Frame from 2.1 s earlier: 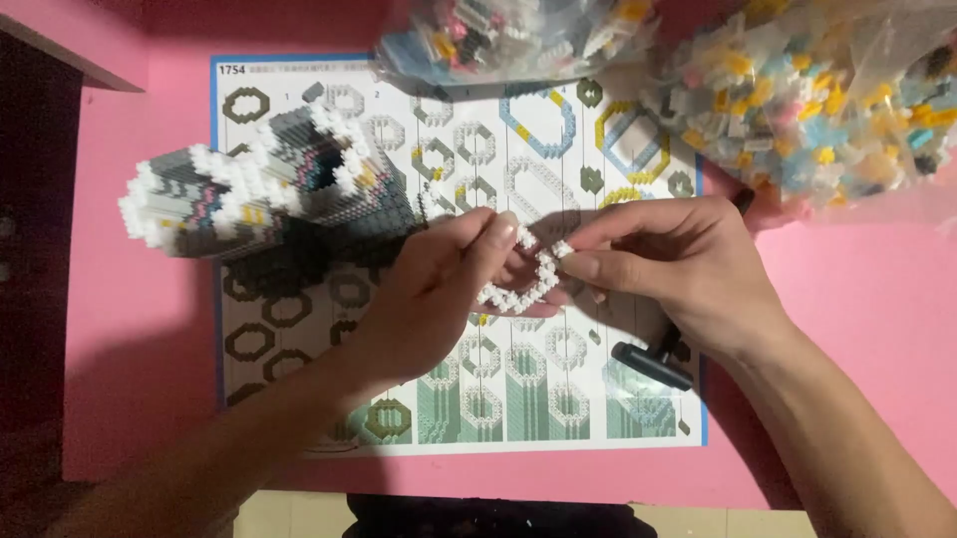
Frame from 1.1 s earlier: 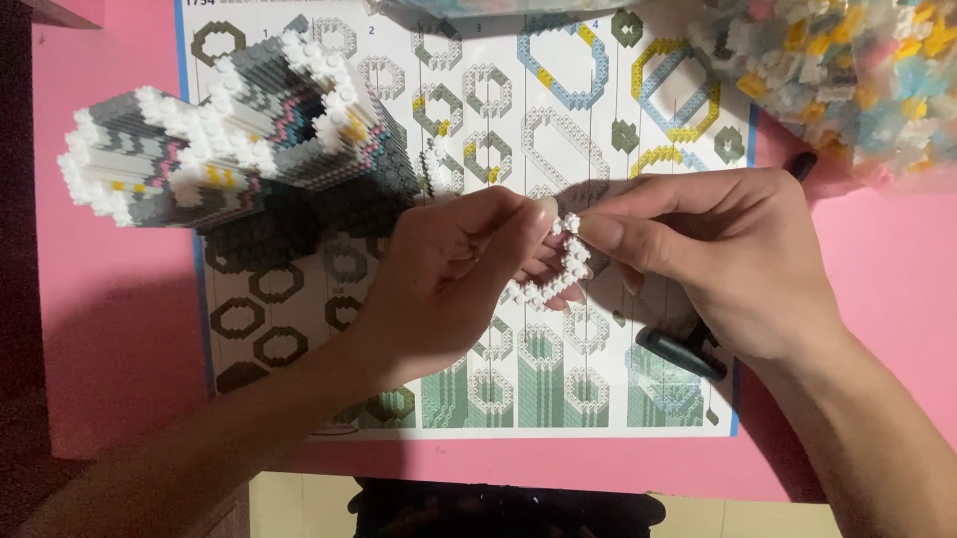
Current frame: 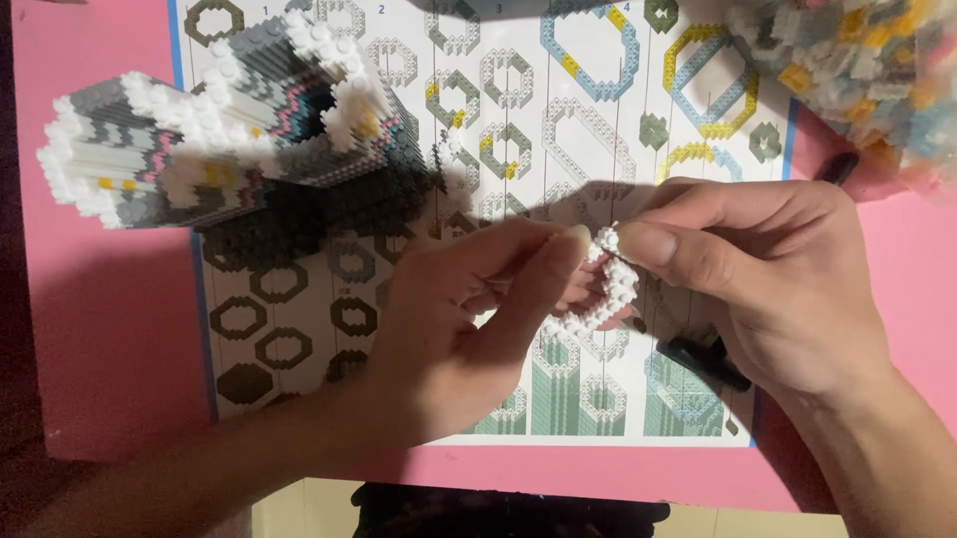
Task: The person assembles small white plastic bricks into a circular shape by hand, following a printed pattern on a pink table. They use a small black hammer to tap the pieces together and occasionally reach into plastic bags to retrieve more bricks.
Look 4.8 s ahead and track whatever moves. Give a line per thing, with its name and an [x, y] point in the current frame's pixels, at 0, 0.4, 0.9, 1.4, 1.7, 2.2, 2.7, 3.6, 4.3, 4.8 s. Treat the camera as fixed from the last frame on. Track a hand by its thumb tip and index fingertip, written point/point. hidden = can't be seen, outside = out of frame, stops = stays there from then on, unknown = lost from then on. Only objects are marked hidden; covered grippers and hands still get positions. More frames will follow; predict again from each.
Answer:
white brick ring: [591, 287] [592, 291] [591, 291] [585, 290] [567, 286] [556, 285] [543, 283] [547, 293] [572, 302] [563, 304]
small white brick: [607, 238] [608, 240] [604, 240] [596, 239] hidden hidden hidden hidden [595, 257] [604, 252]
left hand: [571, 260]/[596, 279] [573, 261]/[595, 288] [569, 257]/[596, 281] [567, 256]/[591, 266] [574, 254]/[594, 251] [572, 258]/[587, 262] [567, 251]/[581, 255] [578, 273]/[572, 300] [555, 259]/[559, 302] [543, 272]/[559, 290]
right hand: [634, 240]/[631, 240] [633, 246]/[629, 249] [632, 242]/[626, 241] [625, 237]/[620, 233] [611, 242]/[606, 237] [604, 247]/[594, 245] [595, 247]/[588, 242] [610, 279]/[610, 284] [624, 262]/[605, 297] [636, 255]/[631, 289]

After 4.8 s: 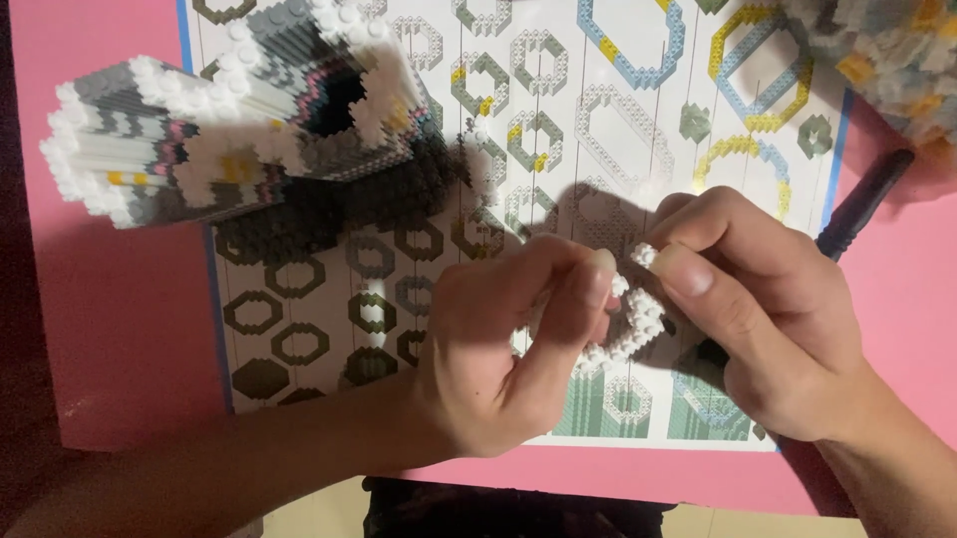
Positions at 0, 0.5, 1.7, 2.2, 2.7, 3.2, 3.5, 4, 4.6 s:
white brick ring: [607, 317] [591, 313] [593, 304] [590, 304] [587, 302] [602, 305] stops
small white brick: [644, 256] [628, 263] [628, 254] [624, 253] [616, 246] [629, 253] stops
left hand: [590, 284]/[599, 298] [589, 271]/[596, 293] [599, 269]/[605, 279] [602, 264]/[602, 271] [598, 264]/[597, 270] [603, 259]/[606, 271] [601, 255]/[602, 268] stops
right hand: [681, 260]/[672, 295] [662, 264]/[661, 313] [660, 260]/[658, 303] [657, 259]/[653, 302] [647, 257]/[635, 284] [663, 263]/[648, 295] stops

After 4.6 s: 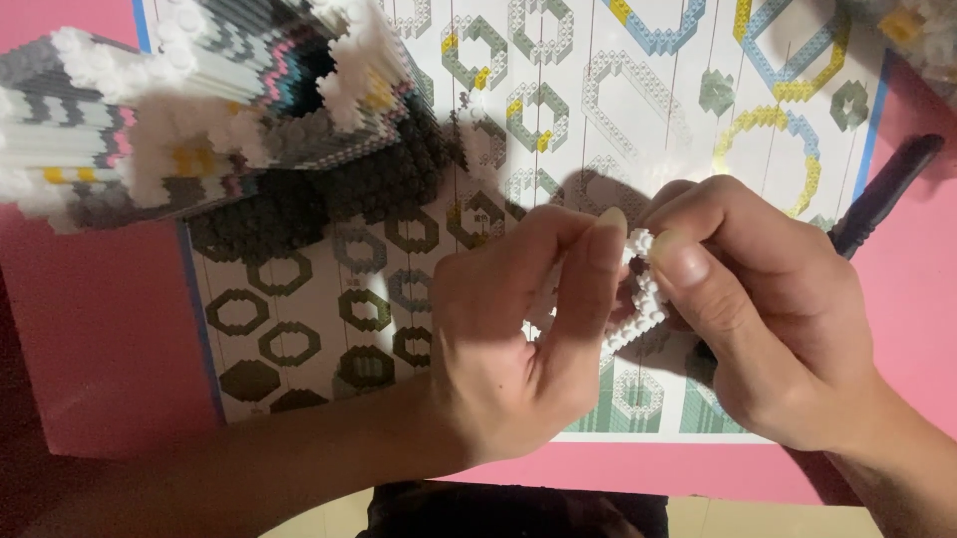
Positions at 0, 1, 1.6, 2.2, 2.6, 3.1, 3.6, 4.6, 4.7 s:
white brick ring: [607, 302] [591, 300] [634, 254] [624, 251] [626, 256] [626, 248] [680, 207] [599, 327] [596, 319]
small black hammer: [861, 218] [861, 218] [861, 218] [861, 218] [861, 218] [861, 218] [861, 218] [801, 367] [809, 378]
left hand: [611, 251]/[615, 267] [641, 264]/[631, 266] [661, 255]/[687, 210] [620, 205]/[625, 269] [631, 207]/[662, 236] [629, 213]/[657, 222] [635, 220]/[669, 122] [641, 398]/[624, 283] [615, 387]/[598, 281]
right hand: [679, 249]/[667, 287] [656, 253]/[662, 284] [670, 246]/[668, 222] [675, 231]/[658, 217] [671, 238]/[652, 223] [673, 225]/[662, 218] [740, 195]/[712, 182] [913, 355]/[920, 344] [928, 379]/[931, 355]

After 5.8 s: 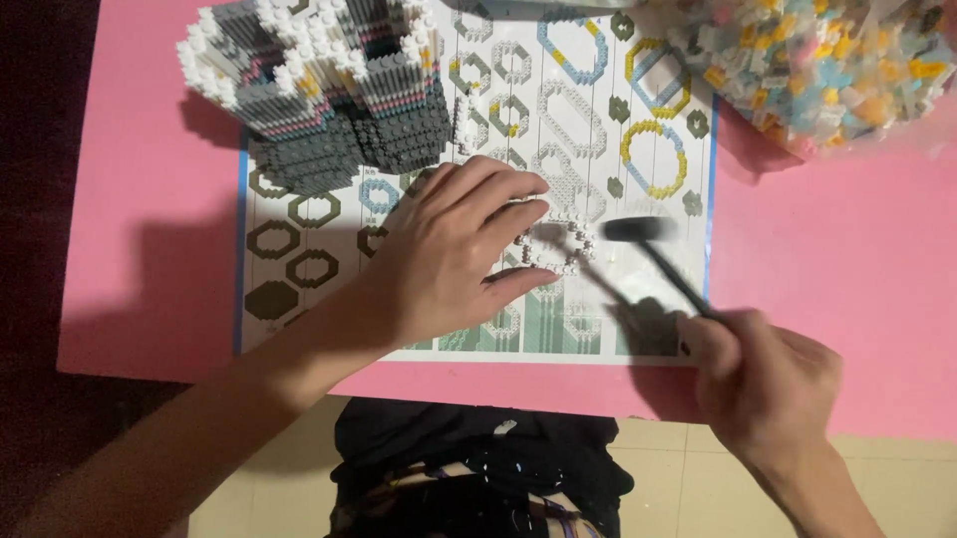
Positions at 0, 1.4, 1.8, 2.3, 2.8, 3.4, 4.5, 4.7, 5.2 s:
white brick ring: [556, 245] [556, 248] [548, 249] [552, 245] [555, 241] [557, 249] [548, 254] [518, 278] [518, 285]
small black hammer: [670, 273] [685, 275] [603, 285] [659, 290] [624, 317] [596, 312] [738, 262] [740, 256] [722, 231]
left hand: [554, 274]/[541, 209] [551, 283]/[539, 218] [546, 288]/[539, 212] [543, 280]/[537, 214] [557, 272]/[543, 205] [541, 287]/[540, 211] [541, 288]/[532, 227] [519, 302]/[498, 248] [535, 313]/[489, 261]
right hand: [703, 325]/[700, 340] [711, 330]/[715, 350] [647, 335]/[660, 354] [698, 349]/[702, 359] [658, 383]/[675, 390] [633, 353]/[647, 371] [781, 313]/[760, 331] [775, 291]/[782, 321] [540, 333]/[607, 282]

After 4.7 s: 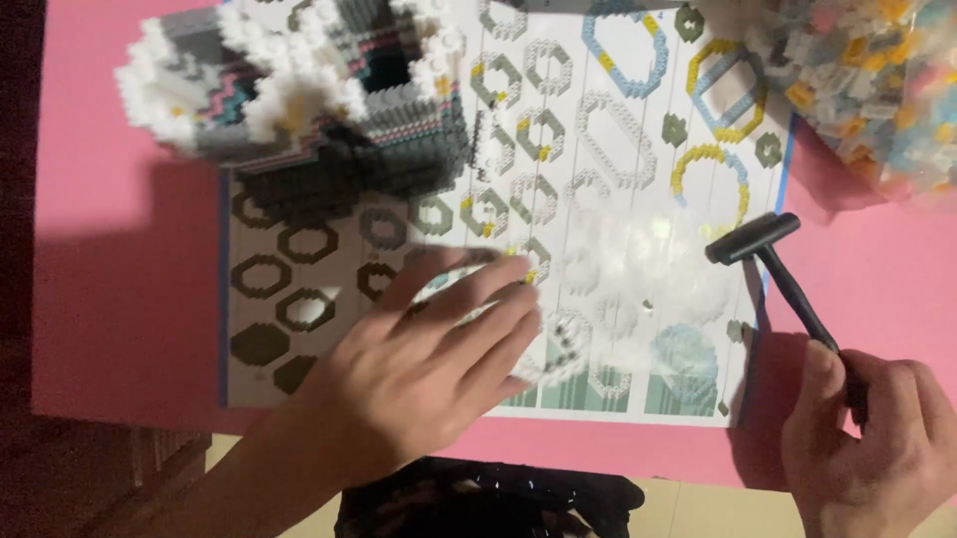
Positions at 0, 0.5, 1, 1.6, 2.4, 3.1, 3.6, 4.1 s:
white brick ring: [544, 344] [542, 342] [558, 299] [526, 313] [525, 314] [522, 308] stops
left hand: [544, 366]/[524, 312] [560, 371]/[511, 317] [592, 364]/[529, 287] [532, 355]/[506, 294] [524, 355]/[510, 285] [519, 353]/[500, 279] [499, 353]/[487, 283] [495, 351]/[491, 286]
right hand: [832, 340]/[836, 371] [565, 399]/[647, 345] [555, 424]/[630, 346] [543, 429]/[579, 369] [533, 452]/[573, 368] [526, 446]/[582, 340] [510, 450]/[542, 355] [510, 453]/[538, 355]

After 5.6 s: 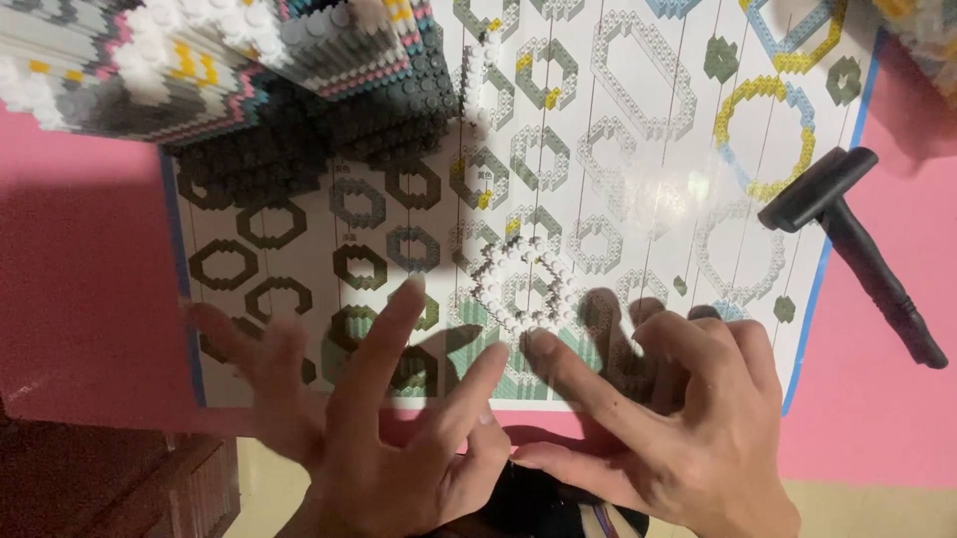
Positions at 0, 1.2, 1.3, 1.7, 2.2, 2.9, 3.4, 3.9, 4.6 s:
white brick ring: [525, 284] [539, 309] [606, 372] [665, 416] [701, 447] [561, 327] [572, 319] stops
left hand: [435, 397]/[513, 372] [399, 374]/[389, 333] [392, 370]/[384, 332] [400, 362]/[387, 318] [396, 354]/[388, 317] [530, 365]/[486, 330] [577, 434]/[548, 368] [589, 462]/[554, 348] [583, 482]/[539, 332]
right hand: [512, 457]/[548, 346] [516, 341]/[585, 282] [571, 414]/[606, 330] [770, 391]/[596, 386] [825, 456]/[631, 392] [547, 409]/[683, 324] [554, 407]/[620, 348] stops

